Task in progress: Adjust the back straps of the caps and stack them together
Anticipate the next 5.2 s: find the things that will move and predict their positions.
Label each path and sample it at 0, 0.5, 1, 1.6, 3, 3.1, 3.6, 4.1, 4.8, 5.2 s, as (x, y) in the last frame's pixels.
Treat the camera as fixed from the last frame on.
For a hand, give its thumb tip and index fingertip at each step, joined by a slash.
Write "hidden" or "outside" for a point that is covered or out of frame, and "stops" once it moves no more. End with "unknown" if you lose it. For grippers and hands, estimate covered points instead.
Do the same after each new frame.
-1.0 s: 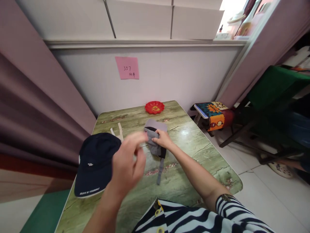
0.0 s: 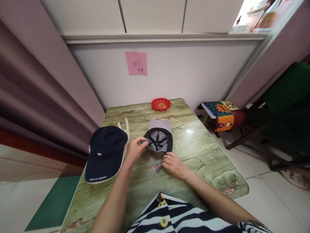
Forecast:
gray baseball cap: (159, 137) (159, 141) (159, 142) (158, 134) (157, 125) stops
left hand: (149, 143)/(147, 142) (152, 153)/(151, 153) (152, 153)/(152, 152) (153, 142)/(153, 142) (155, 130)/(153, 130) stops
right hand: (163, 166)/(161, 167) (164, 172)/(162, 171) (169, 163)/(168, 160) (161, 136)/(163, 135) (155, 129)/(157, 132) (156, 128)/(158, 131) (156, 127)/(157, 130) (158, 126)/(159, 128) (156, 127)/(157, 130) (156, 127)/(156, 129)

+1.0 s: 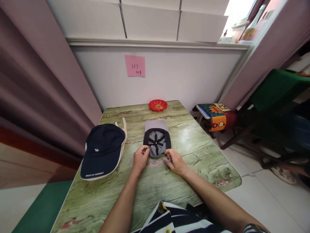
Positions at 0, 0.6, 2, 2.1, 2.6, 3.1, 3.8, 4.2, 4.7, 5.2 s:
gray baseball cap: (156, 138) (156, 132) (154, 122) stops
left hand: (150, 149)/(150, 149) (150, 139)/(151, 139) (152, 128)/(151, 127) stops
right hand: (166, 158)/(165, 155) (158, 133)/(160, 133) (152, 126)/(154, 129) (153, 125)/(155, 129) (153, 125)/(154, 127) (155, 124)/(156, 126) (153, 125)/(154, 128) stops

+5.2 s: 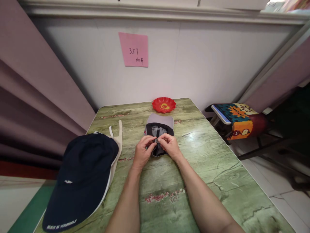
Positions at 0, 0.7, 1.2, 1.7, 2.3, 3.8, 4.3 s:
left hand: (155, 144)/(157, 139) (156, 141)/(154, 145) (153, 140)/(152, 145) (155, 144)/(155, 141) (151, 141)/(149, 144) (153, 145)/(152, 143) (154, 144)/(152, 144)
right hand: (158, 139)/(159, 142) (157, 139)/(158, 141) (153, 146)/(152, 141) (154, 146)/(152, 140) (162, 143)/(157, 133) (156, 140)/(155, 141) (155, 141)/(156, 142)

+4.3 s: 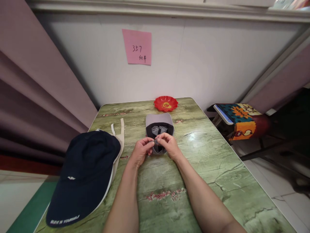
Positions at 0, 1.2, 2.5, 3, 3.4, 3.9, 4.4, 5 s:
left hand: (156, 142)/(154, 142) (157, 144)/(156, 144) (155, 143)/(154, 144) (154, 142)/(153, 143) (153, 142)/(153, 143) (149, 137)/(149, 141) (155, 140)/(153, 144) (153, 139)/(152, 135)
right hand: (157, 140)/(159, 141) (158, 146)/(159, 147) (156, 145)/(154, 144) (156, 145)/(154, 141) (155, 146)/(153, 140) (156, 142)/(156, 137) stops

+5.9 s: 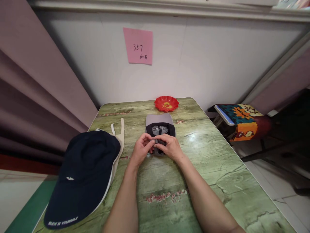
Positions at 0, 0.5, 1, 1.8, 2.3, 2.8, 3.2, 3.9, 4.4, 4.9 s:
right hand: (155, 145)/(153, 139) (160, 141)/(157, 139) (160, 139)/(159, 141) (159, 139)/(159, 142) (159, 139)/(160, 142) (158, 140)/(159, 142) (158, 140)/(159, 143) (157, 142)/(155, 135) stops

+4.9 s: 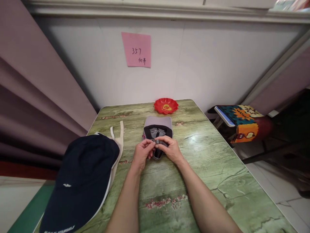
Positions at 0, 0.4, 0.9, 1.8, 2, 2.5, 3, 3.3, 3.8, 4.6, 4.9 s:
gray baseball cap: (158, 135) (158, 136) (157, 136) (158, 136) (158, 136) (158, 138) (159, 161) (159, 160) (160, 175) (162, 169) (160, 168)
left hand: (156, 143)/(154, 145) (152, 142)/(150, 145) (154, 147)/(152, 142) (148, 141)/(148, 137) (158, 145)/(159, 134) (158, 148)/(157, 139) (144, 170)/(148, 161) (131, 172)/(145, 158) (133, 178)/(139, 165) (157, 154)/(156, 141) (156, 155)/(155, 144)
right hand: (156, 146)/(155, 141) (156, 145)/(155, 140) (158, 146)/(157, 143) (162, 141)/(160, 133) (160, 145)/(157, 133) (159, 148)/(157, 137) (170, 168)/(166, 156) (187, 167)/(178, 154) (189, 179)/(186, 178) (158, 153)/(157, 139) (156, 154)/(158, 143)

